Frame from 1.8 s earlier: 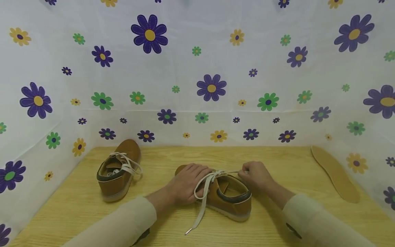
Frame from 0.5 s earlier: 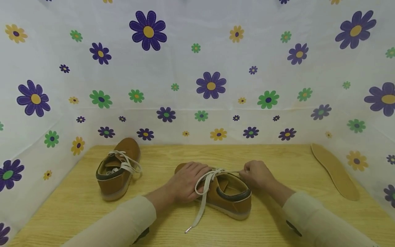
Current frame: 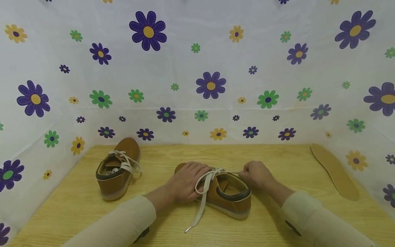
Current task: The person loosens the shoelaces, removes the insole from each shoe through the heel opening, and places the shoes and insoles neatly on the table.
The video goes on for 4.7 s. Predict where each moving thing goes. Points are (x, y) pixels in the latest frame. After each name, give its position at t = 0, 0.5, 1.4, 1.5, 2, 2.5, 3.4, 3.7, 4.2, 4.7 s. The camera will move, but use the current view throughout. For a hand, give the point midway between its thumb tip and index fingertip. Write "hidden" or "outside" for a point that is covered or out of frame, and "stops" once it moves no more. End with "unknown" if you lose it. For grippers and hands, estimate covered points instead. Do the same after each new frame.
right hand: (237, 172) (240, 172) (243, 172) (242, 171) (238, 163) (227, 170) (222, 171) (223, 170) (226, 169) (227, 169)

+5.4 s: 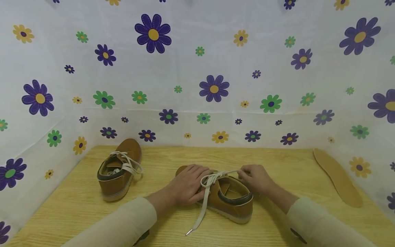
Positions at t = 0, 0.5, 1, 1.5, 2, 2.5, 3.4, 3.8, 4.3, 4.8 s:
right hand: (230, 171) (232, 172) (233, 173) (235, 175) (236, 175) (239, 176) (242, 176) (244, 176) (248, 177) (249, 174)

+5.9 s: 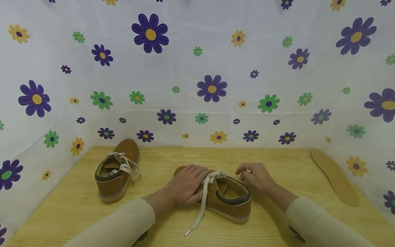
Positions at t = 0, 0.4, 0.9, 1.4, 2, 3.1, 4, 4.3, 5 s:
right hand: (232, 170) (229, 176) (228, 177) (230, 176) (231, 176) (231, 178) (236, 178) (237, 176) (219, 160)

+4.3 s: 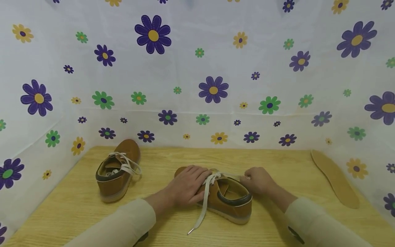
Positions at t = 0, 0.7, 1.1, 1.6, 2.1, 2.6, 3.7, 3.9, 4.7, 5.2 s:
right hand: (238, 177) (219, 160) (204, 169) (208, 172) (207, 167) (210, 177) (204, 175) (203, 175) (201, 176) (212, 169)

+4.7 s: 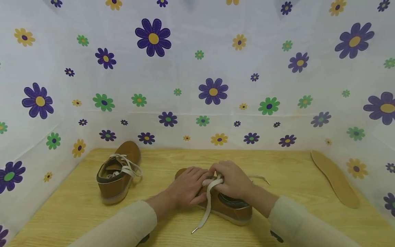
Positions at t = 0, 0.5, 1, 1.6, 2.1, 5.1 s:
white shoelace: (214, 183) (219, 179) (229, 176) (246, 165) (253, 155) hidden
right hand: (201, 177) (212, 170) (223, 164) (240, 149) (248, 138) unknown

